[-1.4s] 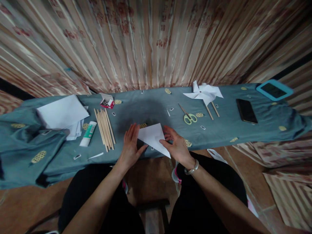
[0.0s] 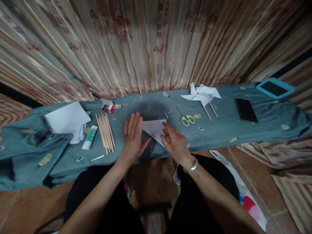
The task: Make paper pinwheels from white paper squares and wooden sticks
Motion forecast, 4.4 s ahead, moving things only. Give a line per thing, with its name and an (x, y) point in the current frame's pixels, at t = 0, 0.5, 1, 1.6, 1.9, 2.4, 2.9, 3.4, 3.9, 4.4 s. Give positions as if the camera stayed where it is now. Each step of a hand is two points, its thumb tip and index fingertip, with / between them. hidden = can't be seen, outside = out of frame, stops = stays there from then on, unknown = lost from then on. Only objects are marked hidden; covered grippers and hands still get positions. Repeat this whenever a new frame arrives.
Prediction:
creased white paper square: (155, 130) (144, 143) (141, 143) (156, 143) (153, 139) (150, 138) stops
left hand: (149, 137)/(143, 119) (133, 156)/(139, 154) (127, 156)/(135, 153) (145, 154)/(150, 151) (146, 151)/(149, 149) (140, 145)/(140, 148) (160, 155)/(158, 141) (160, 157)/(158, 140) stops
right hand: (161, 135)/(160, 125) (165, 147)/(151, 141) (155, 150)/(148, 149) (169, 153)/(163, 153) (165, 142)/(163, 143) (158, 132)/(160, 135) (158, 131)/(160, 134) (158, 131)/(160, 134) (159, 131)/(160, 134) (158, 140)/(162, 128)

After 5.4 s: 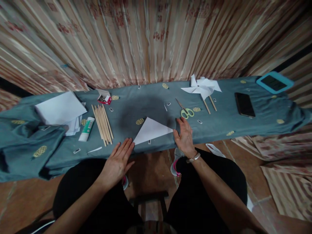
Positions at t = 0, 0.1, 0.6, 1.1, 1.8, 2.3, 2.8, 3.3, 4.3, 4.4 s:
creased white paper square: (151, 131) (151, 131) (149, 132) (149, 115) (149, 112) (139, 103) (134, 99) (129, 94) (122, 89) (124, 90)
green-handled scissors: (184, 110) (184, 110) (184, 110) (184, 110) (184, 110) (183, 110) (183, 110) (181, 112) (155, 127) (156, 128)
left hand: (134, 159)/(136, 144) (132, 161)/(134, 146) (132, 147)/(129, 135) (139, 121)/(145, 126) (139, 113)/(139, 113) (130, 106)/(129, 106) (125, 103)/(123, 102) (119, 100)/(117, 99) stops
right hand: (176, 129)/(177, 119) (178, 129)/(177, 119) (164, 131)/(162, 129) (170, 118)/(170, 117) (153, 115)/(152, 117) (188, 110)/(188, 105) (182, 113)/(185, 111) (179, 116)/(179, 114) (157, 131)/(149, 129) (156, 131)/(148, 128)

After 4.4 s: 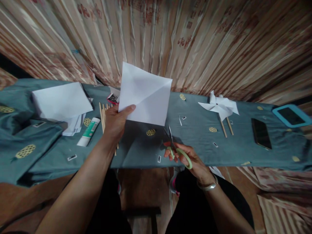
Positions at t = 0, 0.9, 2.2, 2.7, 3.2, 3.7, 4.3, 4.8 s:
creased white paper square: (145, 96) (154, 103) (154, 105) (155, 106) (155, 106) (155, 106) (159, 111) (161, 112)
left hand: (136, 106)/(133, 104) (145, 111)/(142, 109) (144, 112)/(141, 109) (144, 112)/(141, 110) (144, 112)/(142, 109) (144, 113)/(142, 109) (148, 115)/(146, 115) (150, 118)/(147, 116)
right hand: (180, 157)/(165, 146) (176, 155)/(164, 143) (172, 157)/(164, 144) (169, 157)/(164, 145) (168, 157)/(163, 145) stops

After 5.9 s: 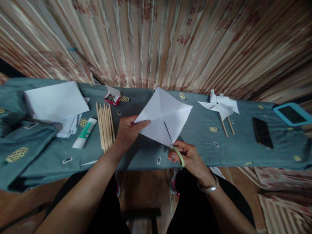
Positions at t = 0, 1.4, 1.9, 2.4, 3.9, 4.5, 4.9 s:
creased white paper square: (163, 116) (151, 105) (164, 138) (177, 119) (148, 106) stops
green-handled scissors: (173, 144) (178, 146) (199, 132) (200, 128) (162, 150) stops
left hand: (152, 122)/(148, 121) (141, 113)/(138, 111) (155, 135)/(153, 134) (158, 130)/(160, 116) (155, 120)/(147, 109) (155, 120)/(148, 112) (154, 120)/(148, 112)
right hand: (168, 155)/(166, 149) (177, 160)/(171, 149) (187, 142)/(193, 126) (186, 132)/(192, 126) (157, 157)/(154, 156) (158, 158)/(155, 155) (156, 159)/(155, 153)

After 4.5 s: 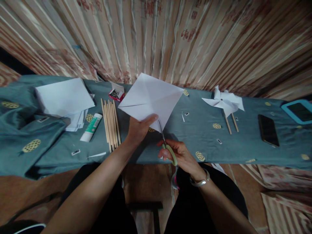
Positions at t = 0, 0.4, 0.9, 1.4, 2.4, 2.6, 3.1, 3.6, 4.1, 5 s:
creased white paper square: (151, 102) (150, 102) (150, 102) (150, 101) (156, 105) (156, 105) (158, 107) (159, 108) (161, 109) (163, 111)
left hand: (158, 115)/(151, 108) (157, 115)/(151, 107) (158, 115)/(151, 108) (155, 116)/(151, 107) (158, 119)/(154, 116) (159, 120)/(156, 117) (161, 122)/(156, 118) (162, 123)/(158, 119) (163, 124)/(158, 121) (163, 126)/(161, 126)
right hand: (161, 151)/(158, 149) (159, 152)/(157, 148) (158, 153)/(157, 147) (158, 154)/(158, 146) (158, 151)/(158, 146) (159, 151)/(159, 145) (158, 151)/(159, 145) (159, 150)/(160, 146) (159, 148)/(161, 148) (159, 146)/(164, 150)

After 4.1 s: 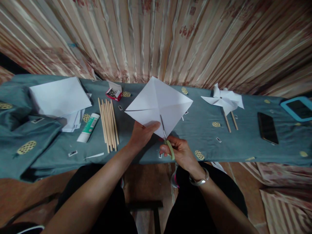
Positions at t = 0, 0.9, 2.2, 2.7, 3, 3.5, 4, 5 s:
creased white paper square: (159, 108) (161, 110) (173, 132) (184, 111) (169, 114) (147, 93) (154, 97) (155, 98)
green-handled scissors: (166, 138) (167, 137) (208, 120) (210, 118) (196, 121) (173, 142) stops
left hand: (161, 123)/(157, 120) (162, 125)/(159, 125) (166, 147)/(167, 137) (161, 125)/(166, 125) (171, 128)/(167, 124) (150, 109)/(145, 103) (157, 114)/(153, 109) (158, 115)/(154, 108)
right hand: (158, 148)/(160, 147) (157, 146)/(163, 150) (203, 126)/(195, 121) (195, 119)/(197, 117) (183, 121)/(184, 119) (171, 147)/(164, 149) (168, 147)/(164, 150) (168, 148)/(164, 149)

